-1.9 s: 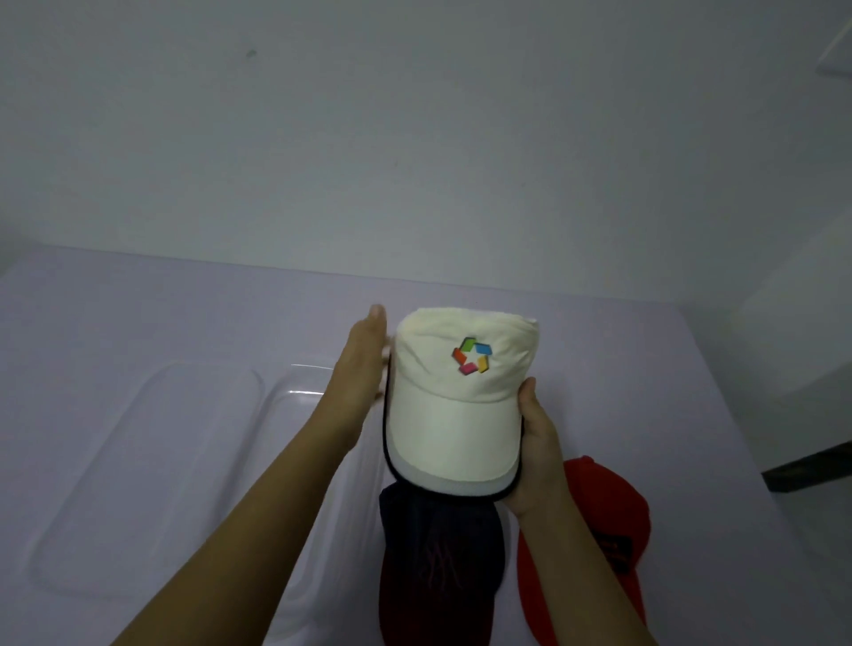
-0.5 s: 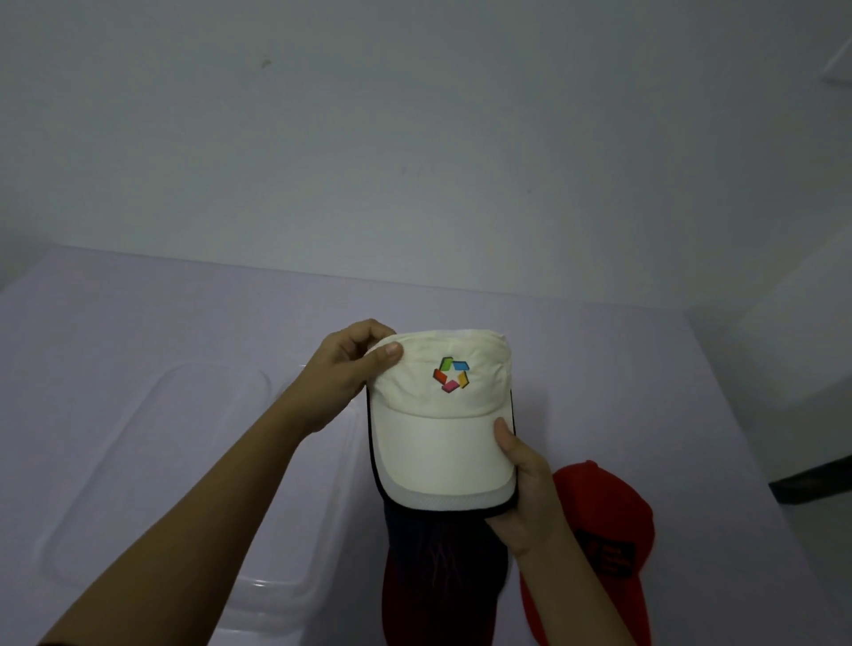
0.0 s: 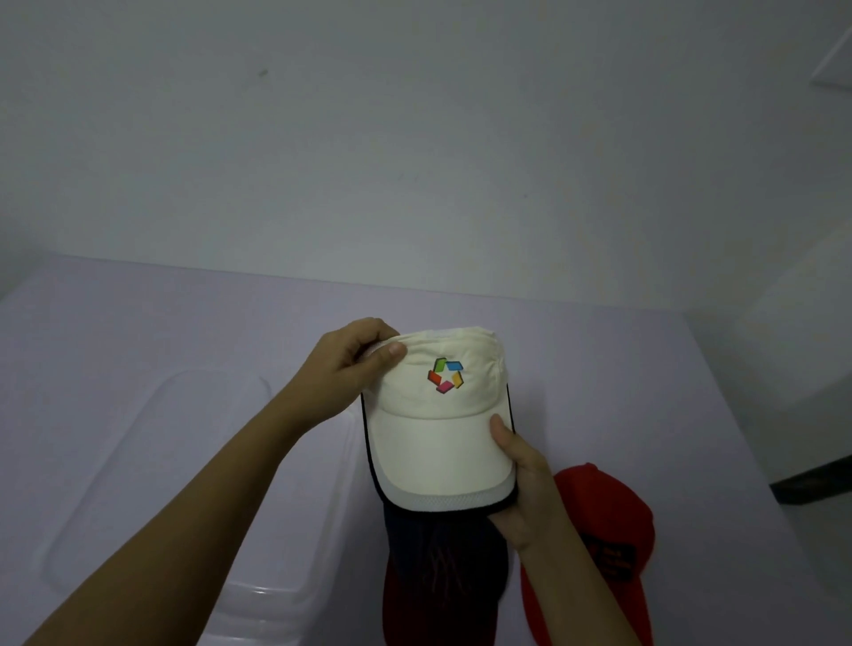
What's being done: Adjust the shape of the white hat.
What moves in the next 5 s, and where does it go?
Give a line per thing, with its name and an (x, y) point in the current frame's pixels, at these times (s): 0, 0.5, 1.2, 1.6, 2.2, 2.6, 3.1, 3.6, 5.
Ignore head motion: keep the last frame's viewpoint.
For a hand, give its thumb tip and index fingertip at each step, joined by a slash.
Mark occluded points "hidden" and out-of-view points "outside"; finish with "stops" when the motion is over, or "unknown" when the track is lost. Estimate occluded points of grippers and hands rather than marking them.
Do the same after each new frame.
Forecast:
white cap with colorful logo: (438, 416) (446, 434) (442, 440) (437, 443) (430, 448) (425, 453) (417, 461) (436, 426) (457, 407)
left hand: (401, 342)/(402, 357) (440, 367)/(430, 375) (456, 377)/(441, 377) (455, 346)/(433, 369) (474, 370)/(446, 370) (478, 360)/(441, 368) (485, 355)/(440, 371) (496, 325)/(455, 351) (432, 406)/(424, 411)
right hand: (482, 423)/(448, 403) (493, 436)/(455, 416) (482, 432)/(453, 409) (474, 433)/(447, 406) (451, 439)/(448, 405) (440, 450)/(443, 409) (432, 451)/(439, 408) (473, 425)/(449, 403) (479, 412)/(483, 420)

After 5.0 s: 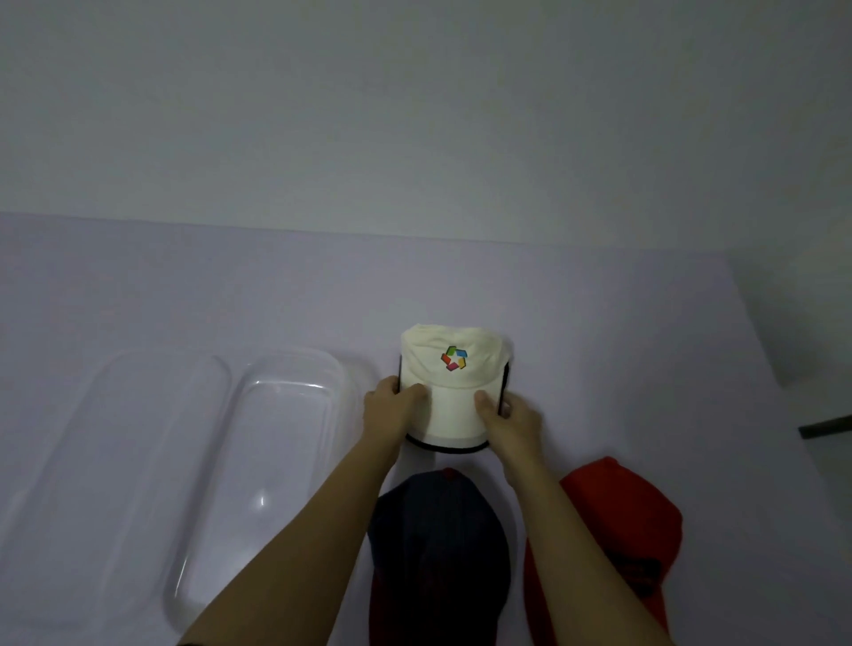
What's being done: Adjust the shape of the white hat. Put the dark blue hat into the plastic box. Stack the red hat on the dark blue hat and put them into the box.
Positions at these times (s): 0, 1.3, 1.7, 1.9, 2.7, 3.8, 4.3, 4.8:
dark blue cap with maroon brim: (439, 566) (381, 597) (191, 504) (207, 489) (243, 546) (243, 546) (243, 546) (232, 542)
red cap with black patch: (619, 557) (619, 557) (619, 557) (619, 557) (619, 557) (590, 567) (446, 506) (141, 349)
left hand: (422, 388)/(414, 389) (368, 565)/(393, 495) (140, 466)/(196, 411) (189, 456)/(223, 418) (266, 439)/(259, 368) (607, 571)/(605, 527) (391, 500)/(416, 477) outside/(33, 317)
right hand: (478, 391)/(484, 397) (401, 523)/(392, 509) (314, 537)/(322, 514) (297, 555)/(336, 516) (332, 535)/(374, 493) (608, 593)/(646, 509) (492, 531)/(526, 463) (183, 547)/(289, 431)

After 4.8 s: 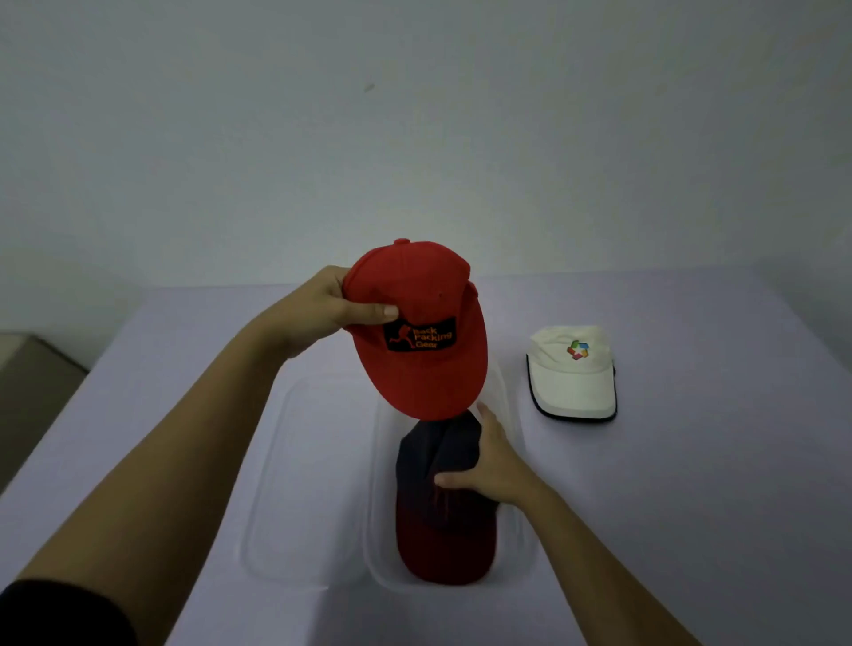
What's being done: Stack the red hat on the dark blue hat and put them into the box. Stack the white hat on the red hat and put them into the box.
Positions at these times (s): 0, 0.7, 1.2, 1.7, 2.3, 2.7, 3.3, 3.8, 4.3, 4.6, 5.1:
white cap with colorful logo: (572, 372) (572, 372) (572, 372) (572, 372) (572, 372) (572, 372) (580, 377) (586, 381) (583, 345) (474, 342) (405, 321)
red cap with black patch: (418, 330) (443, 368) (454, 412) (459, 406) (453, 401) (467, 427) (467, 427) (467, 427) (467, 427) (467, 427) (433, 400)
left hand: (394, 316)/(410, 294) (431, 357)/(439, 348) (427, 428)/(444, 421) (445, 386)/(433, 381) (432, 413)/(418, 376) (504, 366)/(483, 327) (579, 362)/(563, 335) (579, 366)/(593, 354) (565, 332)/(566, 333) (468, 329)/(464, 330) (396, 314)/(396, 313)
right hand: (435, 483)/(477, 407) (459, 486)/(455, 424) (447, 474)/(455, 420) (451, 474)/(478, 390) (446, 466)/(482, 387) (546, 407)/(565, 375) (596, 384)/(607, 345) (604, 388)/(602, 348) (594, 345)/(591, 296) (507, 344)/(531, 301) (436, 469)/(443, 406)

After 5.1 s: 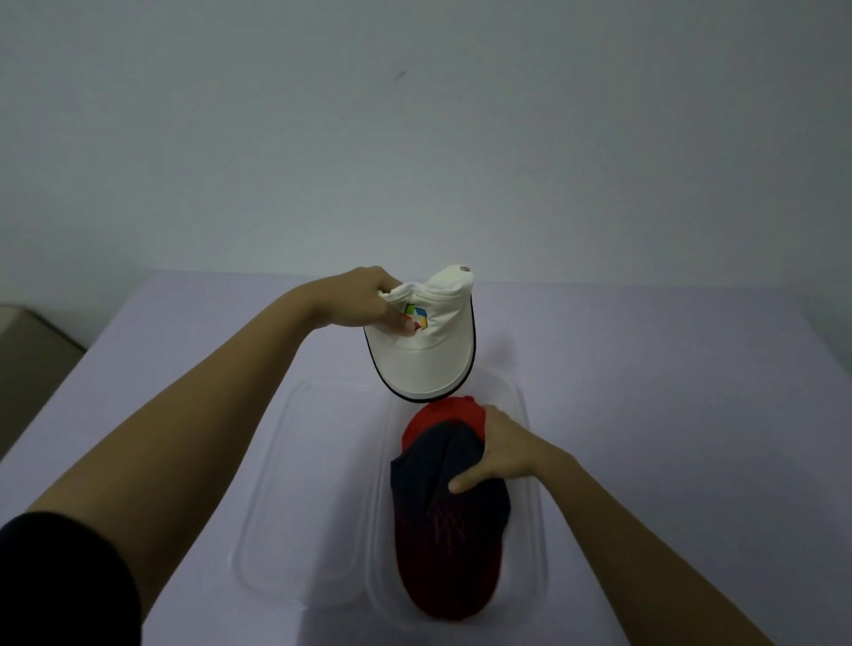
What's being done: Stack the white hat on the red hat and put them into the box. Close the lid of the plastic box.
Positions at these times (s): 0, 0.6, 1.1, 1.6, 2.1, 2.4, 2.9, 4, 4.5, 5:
white cap with colorful logo: (425, 338) (461, 353) (474, 405) (480, 402) (454, 390) (449, 385) stops
dark blue cap with maroon brim: (449, 517) (448, 536) (448, 536) (446, 520) stops
red cap with black patch: (443, 416) (445, 436) (452, 439) (448, 416) stops
clear plastic lid: (313, 490) (313, 490) (313, 490) (313, 490) (313, 490) (313, 490) (313, 490) (314, 492) (277, 475) (398, 435)
left hand: (415, 330)/(415, 327) (457, 349)/(453, 347) (460, 406)/(458, 410) (463, 402)/(456, 422) (440, 387)/(436, 385) (425, 371)/(429, 359) (415, 405)/(419, 391) (291, 501)/(232, 509) (245, 469)/(217, 477) (339, 428)/(316, 381)
right hand: (448, 499)/(456, 426) (451, 516)/(457, 417) (451, 527)/(476, 403) (525, 431)/(521, 411) (485, 385)/(489, 382) (488, 383)/(490, 378) (477, 417)/(489, 413) (412, 504)/(444, 444) (410, 500)/(441, 444) (477, 403)/(499, 377)

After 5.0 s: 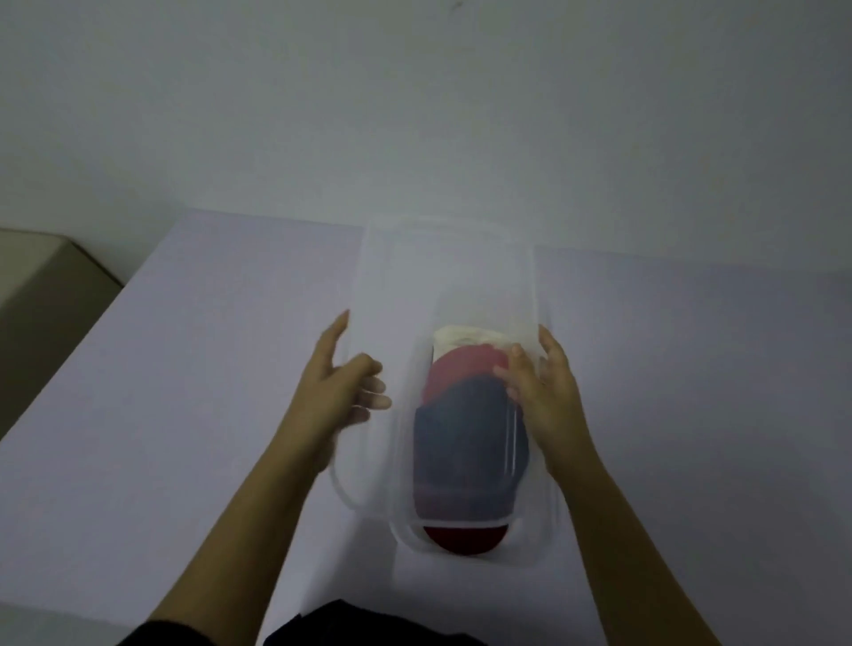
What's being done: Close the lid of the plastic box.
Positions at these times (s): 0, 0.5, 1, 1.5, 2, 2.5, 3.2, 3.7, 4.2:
white cap with colorful logo: (471, 337) (471, 337) (471, 337) (471, 337) (471, 337) (471, 337) (471, 337) (516, 261) (522, 228)
dark blue cap with maroon brim: (467, 464) (467, 464) (467, 464) (467, 464) (467, 464) (467, 464) (467, 464) (504, 368) (514, 313)
red cap with black patch: (469, 365) (469, 365) (469, 365) (469, 365) (469, 365) (469, 365) (469, 365) (515, 284) (522, 242)
clear plastic box: (473, 446) (473, 446) (473, 446) (473, 446) (473, 446) (473, 446) (473, 446) (509, 358) (519, 305)
clear plastic lid: (437, 373) (478, 427) (479, 433) (476, 437) (474, 436) (475, 434) (477, 435) (510, 348) (520, 295)
left hand: (379, 362)/(358, 317) (424, 401)/(398, 369) (427, 405)/(408, 376) (429, 411)/(410, 372) (430, 406)/(409, 368) (461, 347)/(439, 316) (432, 413)/(395, 384) (458, 352)/(445, 350) (484, 291)/(468, 304)
right hand: (515, 351)/(536, 330) (528, 402)/(548, 385) (534, 410)/(555, 382) (533, 414)/(553, 381) (532, 420)/(537, 381) (503, 356)/(525, 327) (525, 436)/(569, 413) (558, 375)/(584, 364) (560, 314)/(580, 308)

